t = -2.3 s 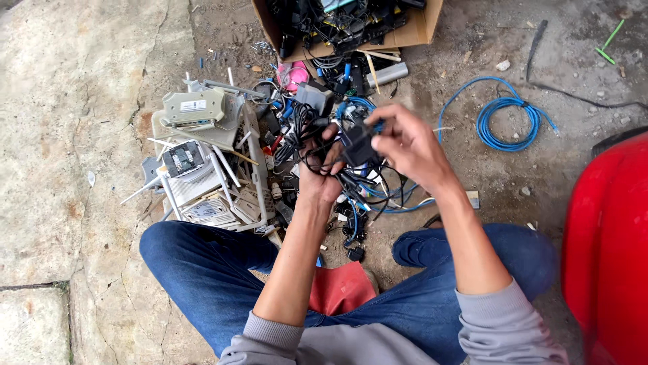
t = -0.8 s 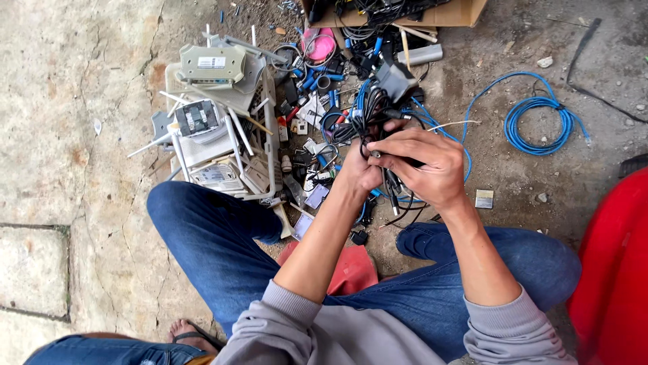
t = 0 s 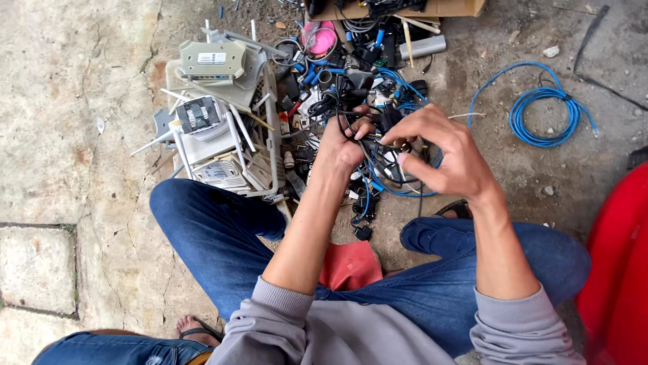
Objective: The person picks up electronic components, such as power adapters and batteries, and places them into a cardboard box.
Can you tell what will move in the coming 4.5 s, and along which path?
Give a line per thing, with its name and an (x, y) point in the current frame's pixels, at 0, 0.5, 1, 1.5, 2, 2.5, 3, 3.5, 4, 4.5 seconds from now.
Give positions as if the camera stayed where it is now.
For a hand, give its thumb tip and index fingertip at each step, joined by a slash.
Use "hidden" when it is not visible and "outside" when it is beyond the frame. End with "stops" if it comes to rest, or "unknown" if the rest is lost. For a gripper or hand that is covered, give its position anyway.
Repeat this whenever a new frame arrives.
bunch of black power adapters with tangled cables: (356, 117) (361, 113) (360, 113) (353, 94) (410, 110) (400, 121) (366, 100) (378, 113) (373, 115) (368, 102)
left hand: (360, 107)/(354, 101) (357, 100)/(358, 109) (353, 108)/(356, 106) (338, 87)/(351, 89) (414, 142)/(400, 114) (388, 162)/(382, 133) (332, 125)/(331, 114) (352, 152)/(353, 120) (354, 156)/(355, 128) (346, 101)/(350, 103)
right hand: (394, 155)/(383, 139) (366, 150)/(370, 141) (375, 165)/(368, 149) (385, 118)/(403, 106) (448, 76)/(400, 72) (445, 85)/(409, 78) (406, 99)/(403, 76) (425, 99)/(427, 66) (428, 91)/(418, 87) (404, 104)/(403, 73)

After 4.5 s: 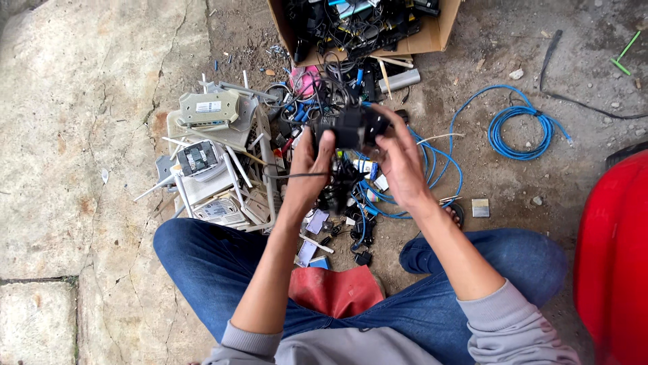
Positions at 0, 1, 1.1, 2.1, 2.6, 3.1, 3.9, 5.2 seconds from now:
bunch of black power adapters with tangled cables: (346, 134) (365, 139) (366, 136) (351, 140) (338, 87) (323, 18) hidden hidden
left hand: (326, 134)/(331, 136) (354, 131)/(353, 141) (357, 132)/(356, 132) (296, 147)/(295, 118) (309, 81)/(325, 77) outside (289, 20)/(286, 16) (267, 166)/(276, 169)
right hand: (378, 133)/(374, 106) (362, 140)/(371, 131) (362, 135)/(373, 123) (368, 139)/(393, 132) (345, 94)/(347, 84) outside (360, 19)/(365, 11) (342, 234)/(337, 229)

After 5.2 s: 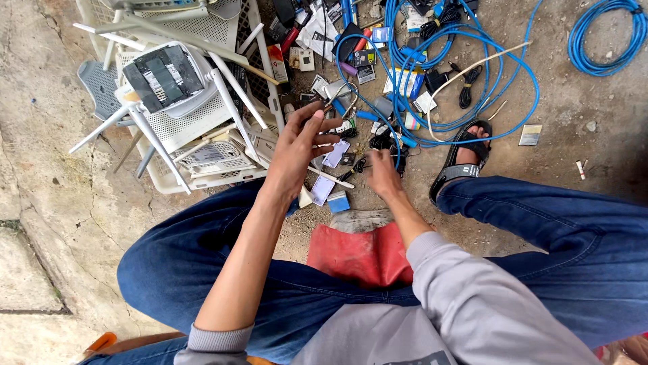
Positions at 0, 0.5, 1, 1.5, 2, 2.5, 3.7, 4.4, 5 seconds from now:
black power adapter with yellow-tied coiled cable: (381, 147) (387, 160) (400, 137) (495, 48) (629, 44) (591, 49) (638, 46) (539, 35) (514, 80)
left hand: (320, 109)/(321, 104) (315, 106)/(317, 102) (348, 131)/(351, 146) (423, 49)/(427, 15) (572, 104)/(574, 2) (535, 117)/(515, 19) outside/(637, 22) (593, 108)/(503, 22) (530, 125)/(464, 61)
right hand: (370, 168)/(364, 161) (372, 185)/(361, 171) (401, 140)/(391, 127) (592, 97)/(573, 62) outside outside outside (646, 69)/outside (632, 110)/outside

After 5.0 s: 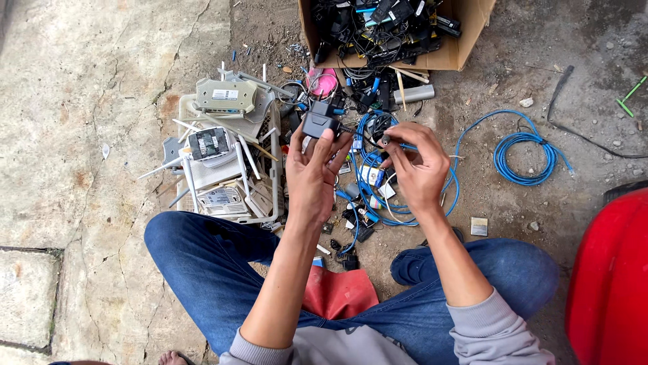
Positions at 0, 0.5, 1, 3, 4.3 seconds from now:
black power adapter with yellow-tied coiled cable: (339, 127) (343, 126) (383, 135) hidden hidden
left hand: (330, 135)/(315, 117) (334, 137)/(310, 112) (390, 144)/(382, 136) (275, 144)/(276, 138) (235, 107)/(240, 107)
right hand: (386, 139)/(389, 131) (393, 133)/(401, 130) (397, 133)/(408, 124) (347, 49)/(346, 46) (321, 176)/(310, 172)

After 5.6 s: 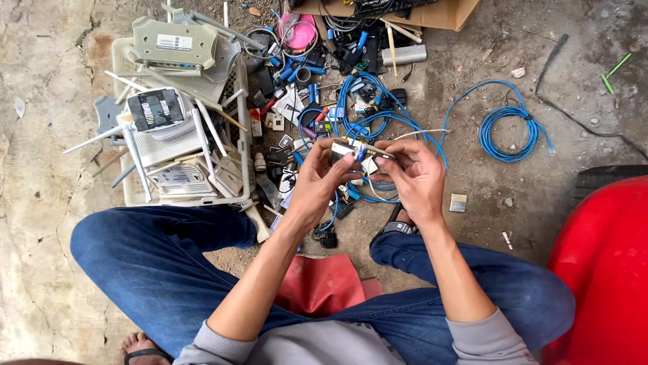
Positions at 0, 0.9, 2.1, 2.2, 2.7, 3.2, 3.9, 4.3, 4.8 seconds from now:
small stack of flat phone batteries: (359, 151) (361, 151) (369, 150) (370, 149) (374, 143) (382, 138) (346, 156) (370, 144) (371, 147)
left hand: (350, 157)/(347, 139) (358, 157)/(352, 145) (375, 156)/(369, 140) (374, 156)/(370, 140) (373, 151)/(372, 136) (362, 152)/(364, 148) (341, 153)/(343, 149) (360, 151)/(360, 138) (361, 151)/(364, 140)
right hand: (381, 155)/(389, 148) (382, 156)/(388, 149) (383, 153)/(387, 146) (383, 154)/(388, 146) (385, 151)/(392, 141) (391, 148)/(394, 140) (356, 169)/(356, 161) (377, 153)/(378, 147) (379, 154)/(383, 144)

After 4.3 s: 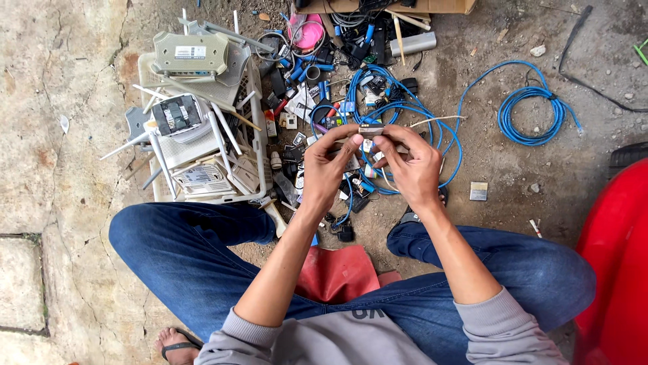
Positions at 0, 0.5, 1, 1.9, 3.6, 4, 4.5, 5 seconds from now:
small stack of flat phone batteries: (371, 131) (371, 134) (378, 127) (365, 133) outside stops
left hand: (360, 138)/(359, 126) (360, 137)/(362, 127) (367, 140)/(363, 122) (348, 119)/(350, 91) (313, 166)/(316, 168) (319, 149)/(322, 147) (293, 131)/(294, 126) (282, 121)/(287, 122)
right hand: (377, 139)/(377, 133) (378, 139)/(380, 129) (386, 135)/(384, 127) (373, 136)/(375, 123) (456, 32)/(456, 26) (422, 97)/(421, 96) (363, 126)/(363, 127) (368, 117)/(370, 112)

